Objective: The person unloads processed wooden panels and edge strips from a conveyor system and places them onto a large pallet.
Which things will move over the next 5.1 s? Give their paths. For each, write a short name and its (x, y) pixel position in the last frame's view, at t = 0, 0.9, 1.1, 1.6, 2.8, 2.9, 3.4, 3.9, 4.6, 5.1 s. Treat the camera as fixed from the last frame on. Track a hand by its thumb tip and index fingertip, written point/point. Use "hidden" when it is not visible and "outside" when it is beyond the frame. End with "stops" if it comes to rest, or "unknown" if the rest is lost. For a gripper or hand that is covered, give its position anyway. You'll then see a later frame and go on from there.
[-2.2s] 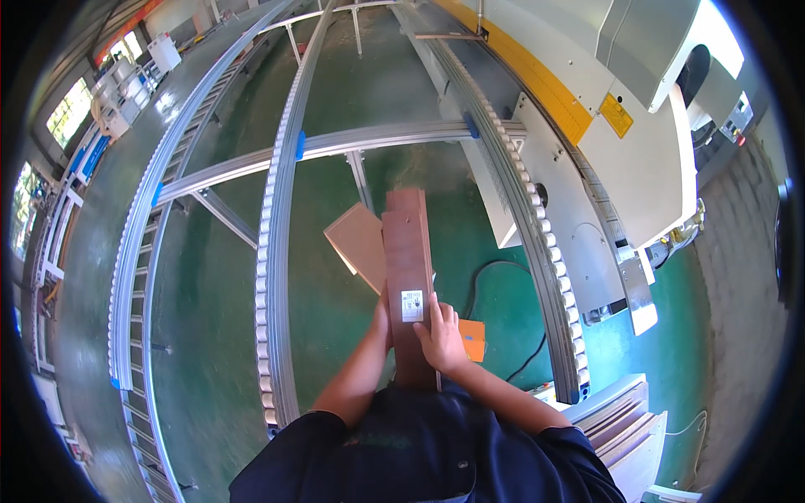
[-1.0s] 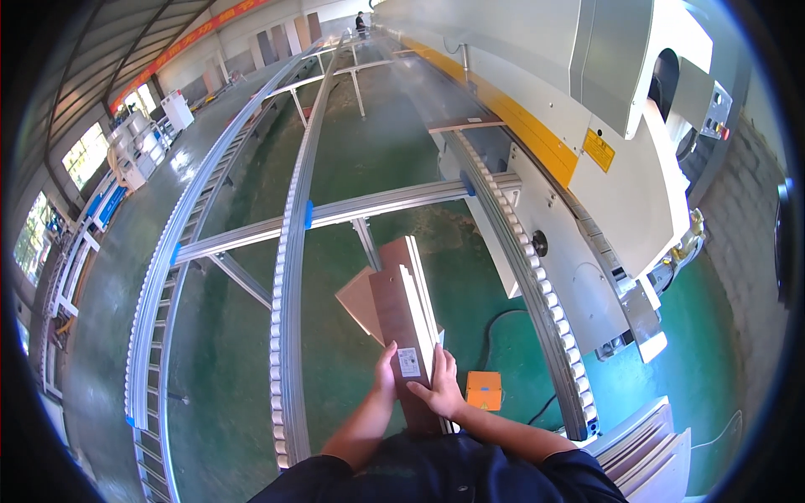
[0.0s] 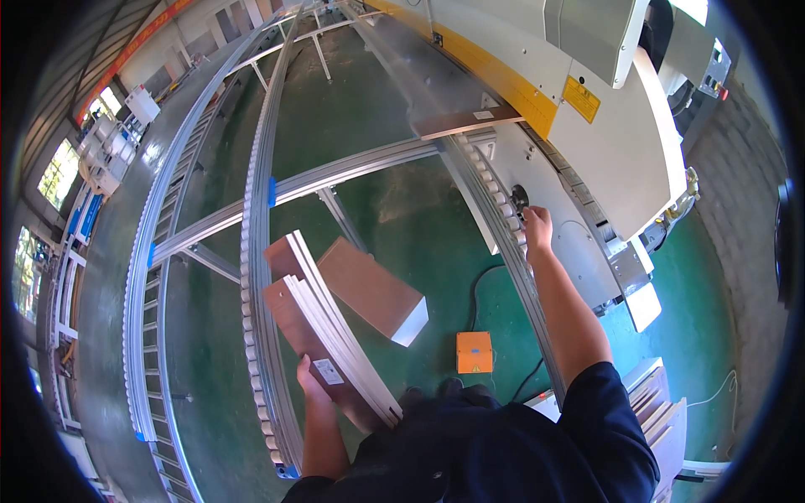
bundle of narrow brown panels: (326, 336) (330, 350) (340, 338) (372, 326) (381, 323) (382, 323) (363, 326) (323, 322) (312, 311) (310, 314)
medium narrow brown panel: (468, 122) (516, 197) (508, 249) (417, 304) (395, 311) (397, 311) (377, 312) hidden hidden hidden
left hand: (302, 356)/(318, 343) (304, 369)/(315, 353) (312, 352)/(330, 340) (341, 322)/(364, 312) (358, 323)/(392, 312) (359, 323)/(393, 312) (331, 331)/(362, 311) (291, 332)/(316, 314) (281, 331)/(304, 314) (282, 335)/(298, 315)
right hand: (527, 209)/(527, 209) (527, 191)/(525, 193) (525, 246)/(521, 242) (437, 317)/(441, 308) (398, 331)/(419, 312) (399, 332)/(421, 312) (390, 345)/(406, 322) (475, 307)/(481, 292) (521, 191)/(518, 188) (485, 141)/(483, 147)

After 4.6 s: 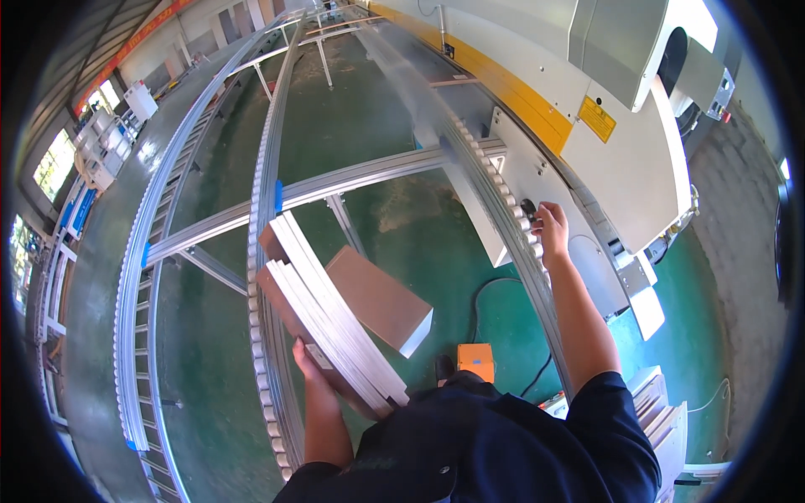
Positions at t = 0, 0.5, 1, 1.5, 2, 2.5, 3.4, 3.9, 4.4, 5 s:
bundle of narrow brown panels: (327, 321) (323, 328) (332, 322) (347, 309) (362, 326) (432, 344) outside hidden hidden hidden
short narrow brown panel: (453, 82) (453, 82) (453, 82) (518, 133) (556, 196) (556, 403) hidden hidden hidden hidden
left hand: (295, 341)/(317, 323) (297, 346)/(312, 324) (313, 336)/(328, 322) (320, 316)/(342, 307) (325, 329)/(349, 322) (401, 330)/(421, 333) outside unknown
right hand: (542, 206)/(538, 203) (502, 156)/(498, 160) (492, 131)/(491, 139) (516, 163)/(518, 163) (559, 219)/(559, 220) (540, 419)/(547, 404) outside unknown

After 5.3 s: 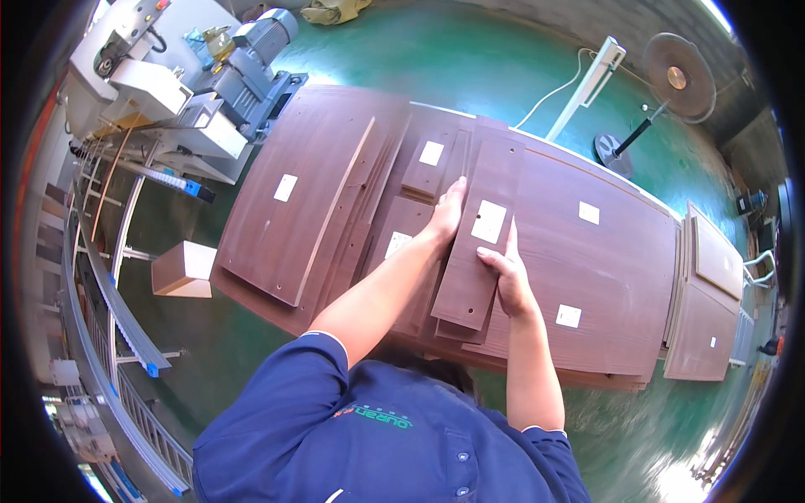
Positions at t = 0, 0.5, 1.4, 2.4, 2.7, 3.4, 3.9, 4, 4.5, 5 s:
long narrow brown panel: (84, 180) (84, 180) (84, 180) (117, 230) (122, 238) (142, 289) outside outside (672, 461) (705, 347)
left hand: (457, 182)/(466, 190) (390, 217)/(403, 206) (188, 337)/(195, 336) (116, 320)/(114, 322) (112, 332)/(116, 330) (146, 322)/(154, 315) (316, 410)/(323, 403) (358, 422)/(368, 413) (595, 434)/(579, 428) (611, 348)/(611, 358)
right hand: (487, 253)/(507, 219) (543, 240)/(557, 218) (146, 231)/(148, 232) (138, 218)/(140, 215) (129, 237)/(133, 232) (146, 301)/(154, 275) outside outside (664, 455)/(672, 452) (707, 347)/(708, 343)

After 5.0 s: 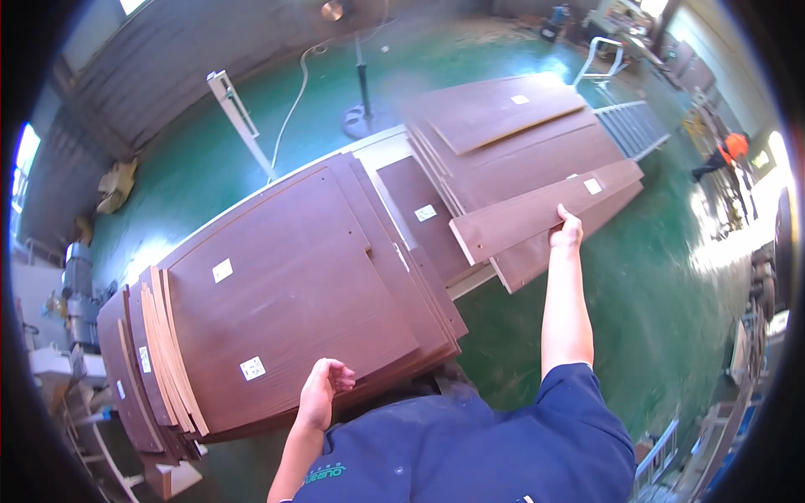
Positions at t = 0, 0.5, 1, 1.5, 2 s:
long narrow brown panel: (553, 207) (527, 156) (516, 153) (461, 184) (461, 184)
left hand: (325, 363)/(342, 368) (359, 347)/(377, 349) (350, 366)/(367, 363) (203, 451)/(207, 446) (166, 435)/(171, 426)
right hand: (560, 203)/(560, 197) (525, 164)/(533, 167) (499, 171)/(514, 163) (318, 263)/(314, 246) (190, 338)/(203, 324)

